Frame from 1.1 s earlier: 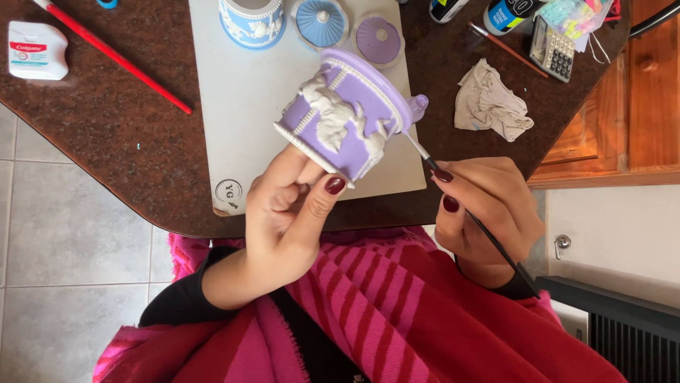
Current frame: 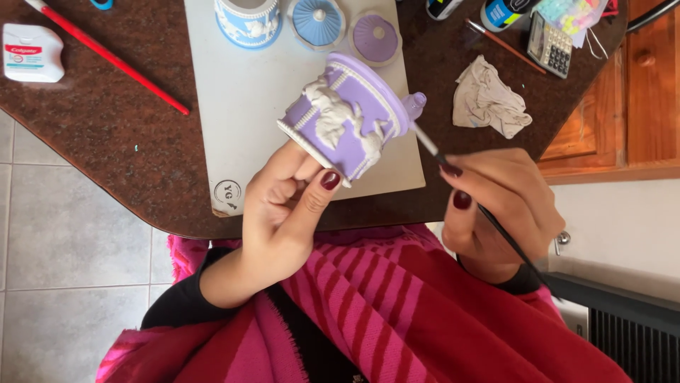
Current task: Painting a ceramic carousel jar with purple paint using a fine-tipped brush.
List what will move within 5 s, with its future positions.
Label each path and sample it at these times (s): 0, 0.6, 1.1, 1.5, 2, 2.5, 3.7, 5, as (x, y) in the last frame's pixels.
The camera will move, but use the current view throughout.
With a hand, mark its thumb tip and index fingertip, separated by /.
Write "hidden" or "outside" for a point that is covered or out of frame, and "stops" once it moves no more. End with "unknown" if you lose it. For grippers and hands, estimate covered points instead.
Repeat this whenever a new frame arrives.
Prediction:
purple ceramic carousel jar: (344, 117) (344, 120) (346, 113) (343, 109) (293, 103) (255, 84) (260, 90) (260, 90)
black fine-tipped paintbrush: (483, 211) (468, 213) (471, 217) (504, 206) (505, 150) (499, 130) hidden hidden
small purple paint bottle: (414, 105) (414, 105) (414, 105) (414, 105) (414, 105) (414, 105) (404, 93) (420, 169)
small black bottle cap: hidden hidden hidden hidden (351, 117) (351, 117) (354, 129) (386, 148)
left hand: (328, 179)/(333, 135) (328, 173)/(331, 118) (318, 155)/(334, 116) (286, 118)/(326, 103) (252, 83)/(270, 72) (268, 63)/(246, 72) (352, 154)/(348, 109) (388, 172)/(383, 132)
right hand: (460, 175)/(462, 163) (442, 174)/(443, 161) (449, 181)/(447, 172) (472, 176)/(463, 172) (492, 137)/(484, 128) (493, 116)/(498, 113) (383, 123)/(388, 93) (391, 183)/(388, 147)

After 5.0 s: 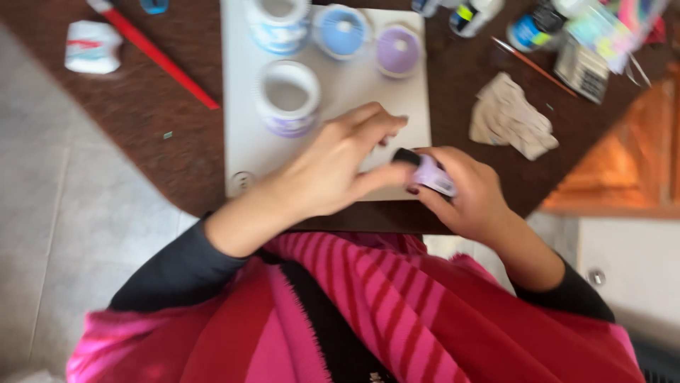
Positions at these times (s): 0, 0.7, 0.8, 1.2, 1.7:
small purple paint bottle: (433, 177) (446, 192) (457, 205) (457, 200) (440, 197)
left hand: (406, 181)/(405, 144) (411, 177)/(384, 184) (423, 199)/(398, 184) (427, 166)/(395, 183) (418, 219)/(392, 192)
right hand: (410, 196)/(410, 160) (406, 200)/(423, 168) (415, 219)/(422, 184) (408, 196)/(430, 168) (411, 221)/(402, 201)

